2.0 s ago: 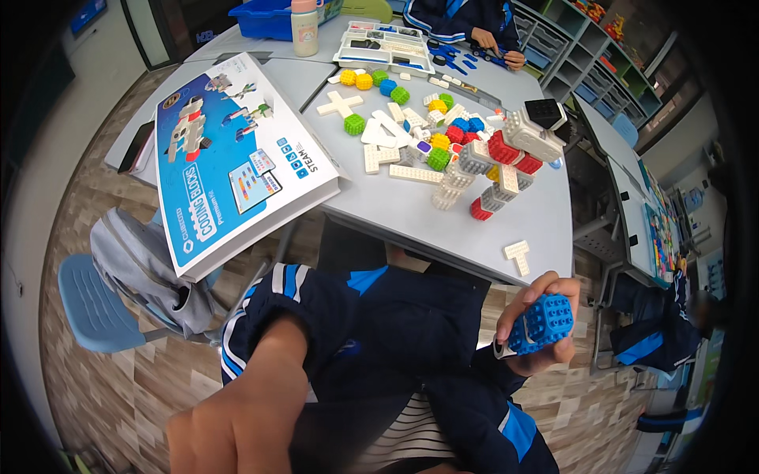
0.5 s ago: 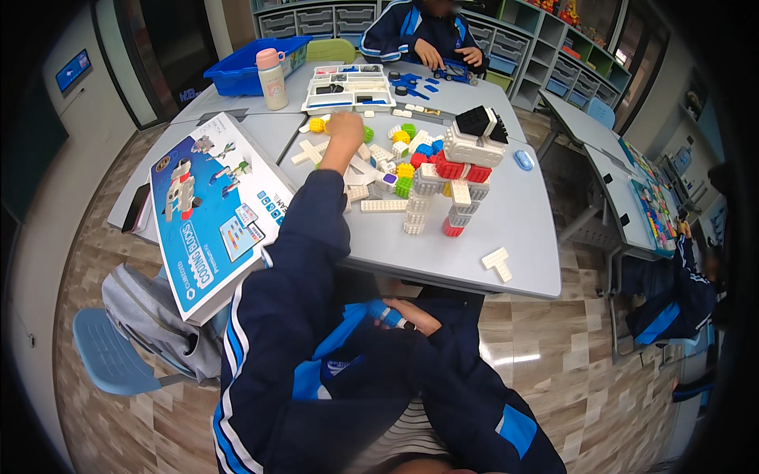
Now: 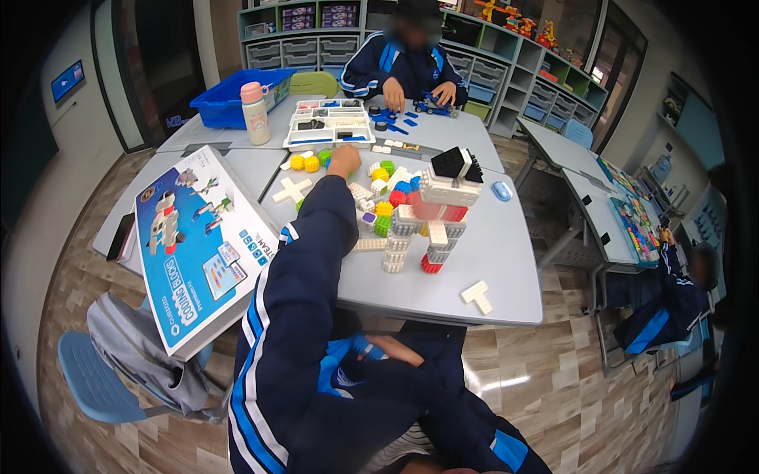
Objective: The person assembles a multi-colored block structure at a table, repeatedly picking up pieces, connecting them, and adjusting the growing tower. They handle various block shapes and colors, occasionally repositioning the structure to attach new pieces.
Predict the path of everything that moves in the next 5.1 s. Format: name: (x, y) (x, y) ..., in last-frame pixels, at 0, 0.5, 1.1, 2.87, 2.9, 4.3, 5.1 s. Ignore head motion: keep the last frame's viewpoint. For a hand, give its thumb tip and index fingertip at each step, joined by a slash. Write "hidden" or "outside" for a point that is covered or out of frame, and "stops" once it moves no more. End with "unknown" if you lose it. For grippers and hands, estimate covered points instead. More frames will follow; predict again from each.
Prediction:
blue block stack with white and black end: (370, 350) (369, 352) (421, 328) (421, 334) (420, 336) (448, 260) (429, 267)
small white connector block: hidden hidden (390, 292) (410, 321) (407, 324) (449, 237) (410, 253)
red, white and black block assembly: (448, 190) (448, 190) (448, 190) (448, 190) (448, 190) (443, 189) (370, 237)
gray and yellow two-legged block assembly: (417, 241) (417, 241) (417, 241) (417, 241) (417, 241) (411, 261) (421, 304)
left hand: (354, 157)/(353, 155) (353, 167)/(354, 162) (386, 298)/(390, 271) (404, 332)/(405, 302) (404, 333)/(406, 302) (443, 223)/(436, 204) (385, 249)/(400, 241)
right hand: (366, 335)/(357, 349) (364, 340)/(357, 345) (417, 338)/(417, 298) (436, 317)/(406, 312) (431, 321)/(403, 316) (429, 260)/(457, 244) (416, 275)/(429, 250)

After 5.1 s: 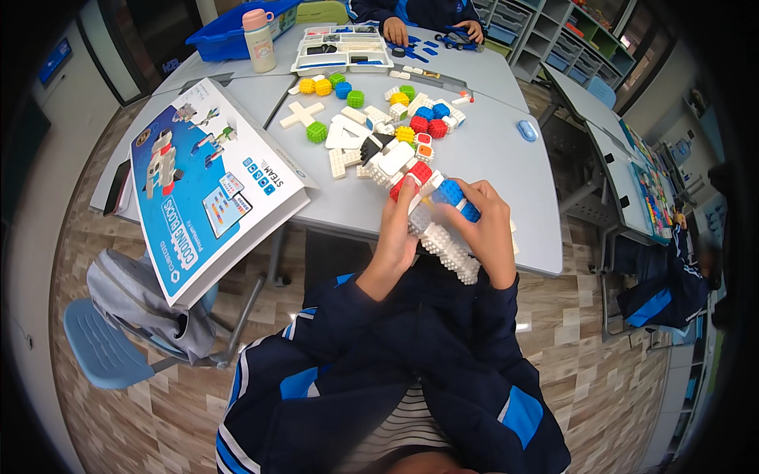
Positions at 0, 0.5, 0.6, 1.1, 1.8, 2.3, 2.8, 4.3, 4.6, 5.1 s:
blue block stack with white and black end: (455, 199) (459, 194) (458, 196) (461, 205) (453, 218) (447, 217) (447, 213) (470, 206) (471, 219) (454, 267)
small white connector block: (434, 182) (436, 182) (434, 183) (433, 200) (432, 202) (432, 196) (436, 190) (454, 198) (459, 205) (435, 262)
red, white and black block assembly: (393, 162) (392, 169) (390, 172) (391, 179) (398, 169) (401, 165) (405, 161) (426, 160) (426, 167) (391, 225)
gray and yellow two-legged block assembly: (442, 239) (450, 237) (450, 238) (443, 244) (437, 242) (432, 245) (432, 247) (418, 241) (418, 250) (398, 312)
left hand: (407, 176)/(423, 170) (417, 194)/(415, 191) (418, 200)/(406, 190) (414, 216)/(410, 198) (418, 209)/(430, 190) (412, 208)/(433, 184) (419, 200)/(432, 182) (429, 206)/(396, 163) (431, 218)/(413, 178) (407, 290)/(384, 228)
right hand: (441, 207)/(455, 181) (448, 204)/(452, 177) (447, 205)/(451, 179) (447, 218)/(457, 192) (437, 226)/(458, 203) (431, 225)/(452, 202) (433, 219)/(453, 197) (439, 215)/(457, 199) (439, 224)/(451, 210) (416, 290)/(434, 260)

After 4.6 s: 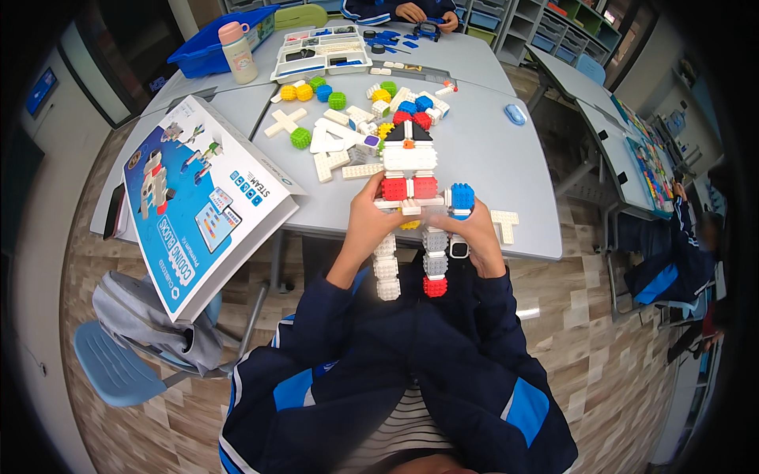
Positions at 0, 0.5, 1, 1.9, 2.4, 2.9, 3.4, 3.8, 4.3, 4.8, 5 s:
blue block stack with white and black end: (460, 211) (446, 262) (447, 275) (472, 180) stops
small white connector block: (448, 198) (427, 257) (430, 273) hidden hidden hidden hidden hidden (452, 156) hidden hidden
red, white and black block assembly: (409, 162) (377, 225) (374, 237) (424, 111) (428, 111) (434, 118) (442, 120) (492, 109) (485, 126) stops
gray and yellow two-legged block assembly: (410, 246) (395, 310) (395, 319) (403, 184) (403, 175) (403, 174) (408, 180) (409, 175) (408, 172) (402, 175) (401, 175)
left hand: (420, 213)/(399, 174) (401, 288)/(373, 228) (401, 311)/(380, 238) (431, 167)/(402, 115) (412, 171)/(402, 141) (413, 171)/(408, 149) (414, 171)/(408, 151) (416, 180)/(408, 152) (412, 178)/(401, 151) stops
right hand: (429, 219)/(441, 203) (409, 288)/(426, 255) (409, 302)/(428, 259) (448, 151)/(456, 124) (411, 159)/(401, 119) (411, 162)/(406, 120) (416, 154)/(414, 113) (472, 122)/(474, 118) (466, 145)/(480, 135) (468, 151)/(490, 140) (433, 180)/(454, 159)

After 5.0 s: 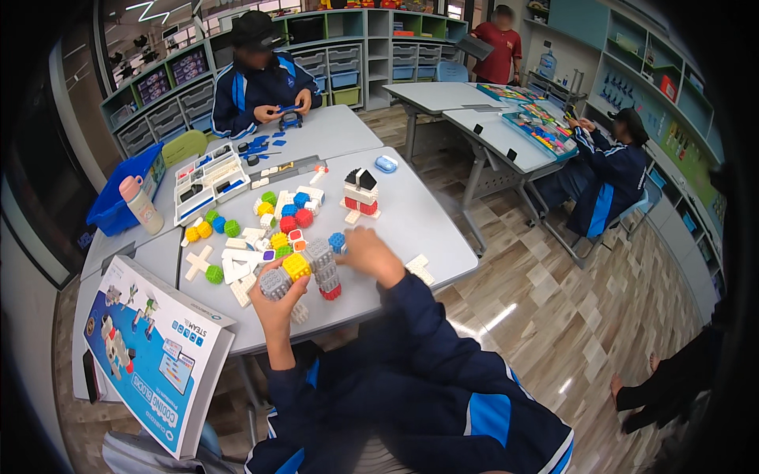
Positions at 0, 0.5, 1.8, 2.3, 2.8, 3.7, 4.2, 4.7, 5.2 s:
blue block stack with white and black end: (339, 243) (336, 247) (291, 274) (300, 272) (311, 276) (285, 285) (289, 281) (304, 277) (300, 289)
small white connector block: hidden hidden (313, 262) (309, 262) (303, 264) (316, 259) (318, 261) (325, 264) (324, 276)
gray and yellow two-legged block assembly: (300, 276) (302, 275) (297, 262) (295, 261) (291, 260) (297, 259) (301, 260) (310, 263) (309, 271)
left hand: (305, 277)/(288, 258) (309, 278)/(291, 260) (305, 269)/(284, 256) (302, 269)/(282, 256) (296, 269)/(279, 256) (306, 272)/(285, 252) (309, 274)/(288, 252) (336, 288)/(300, 255) (337, 303)/(300, 263)
right hand: (337, 262)/(348, 234) (343, 258)/(347, 238) (316, 286)/(328, 260) (314, 287)/(326, 261) (312, 285)/(324, 261) (319, 283)/(332, 262) (321, 282)/(336, 263) (327, 286)/(343, 266) (344, 306)/(353, 264)

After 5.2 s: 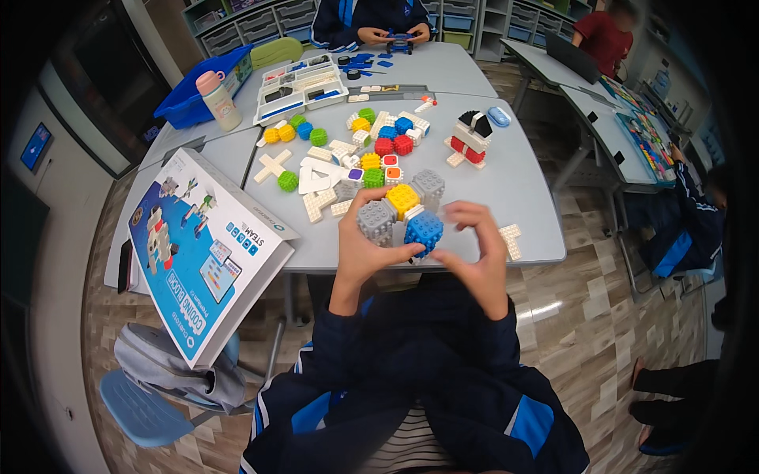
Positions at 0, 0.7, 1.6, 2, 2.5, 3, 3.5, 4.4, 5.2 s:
blue block stack with white and black end: (423, 233) (433, 326) (432, 316) (423, 288) (415, 245) (420, 237) stops
small white connector block: (414, 213) (436, 304) (434, 294) (424, 264) (413, 222) (420, 210) (425, 208) hidden hidden
red, white and black block assembly: (471, 139) (471, 139) (471, 139) (471, 139) (471, 139) (471, 139) (480, 119) (429, 152) (427, 151)
gray and yellow two-legged block assembly: (401, 204) (435, 278) (430, 269) (420, 244) (411, 212) (416, 202) (423, 199) (414, 203) (414, 203)
left hand: (422, 248)/(393, 192) (413, 336)/(421, 244) (428, 338)/(417, 250) (416, 303)/(402, 223) (410, 260)/(393, 187) (406, 228)/(391, 190) (400, 218)/(394, 190) stops
right hand: (428, 254)/(453, 211) (431, 333)/(448, 259) (429, 332)/(442, 251) (428, 298)/(432, 225) (420, 260)/(416, 189) (482, 156)/(497, 116) (483, 117)/(493, 108) (435, 159)/(439, 106) (434, 160)/(437, 106)

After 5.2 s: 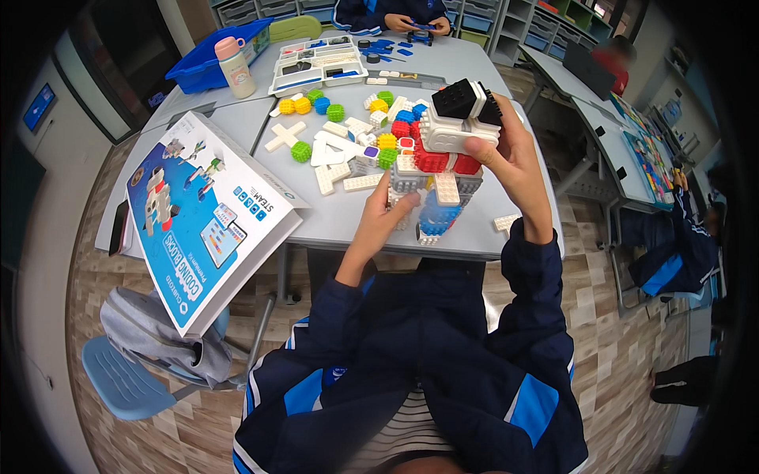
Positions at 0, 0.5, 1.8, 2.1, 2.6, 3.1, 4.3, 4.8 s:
blue block stack with white and black end: (436, 217) (436, 217) (432, 215) (436, 214) (435, 211) (432, 198) (438, 206) (468, 208)
red, white and black block assembly: (457, 133) (461, 135) (453, 130) (455, 130) (452, 125) (450, 114) (459, 124) (468, 137)
left hand: (414, 195)/(408, 167) (415, 190)/(405, 152) (415, 188)/(407, 159) (415, 187)/(411, 157) (414, 182)/(411, 161) (414, 177)/(406, 146) (424, 179)/(410, 152) (474, 219)/(424, 161)
right hand: (463, 141)/(468, 94) (460, 150)/(468, 99) (452, 191)/(469, 173) (447, 184)/(473, 164) (452, 186)/(456, 162) (450, 177)/(463, 150) (452, 176)/(472, 148) (467, 182)/(481, 148)

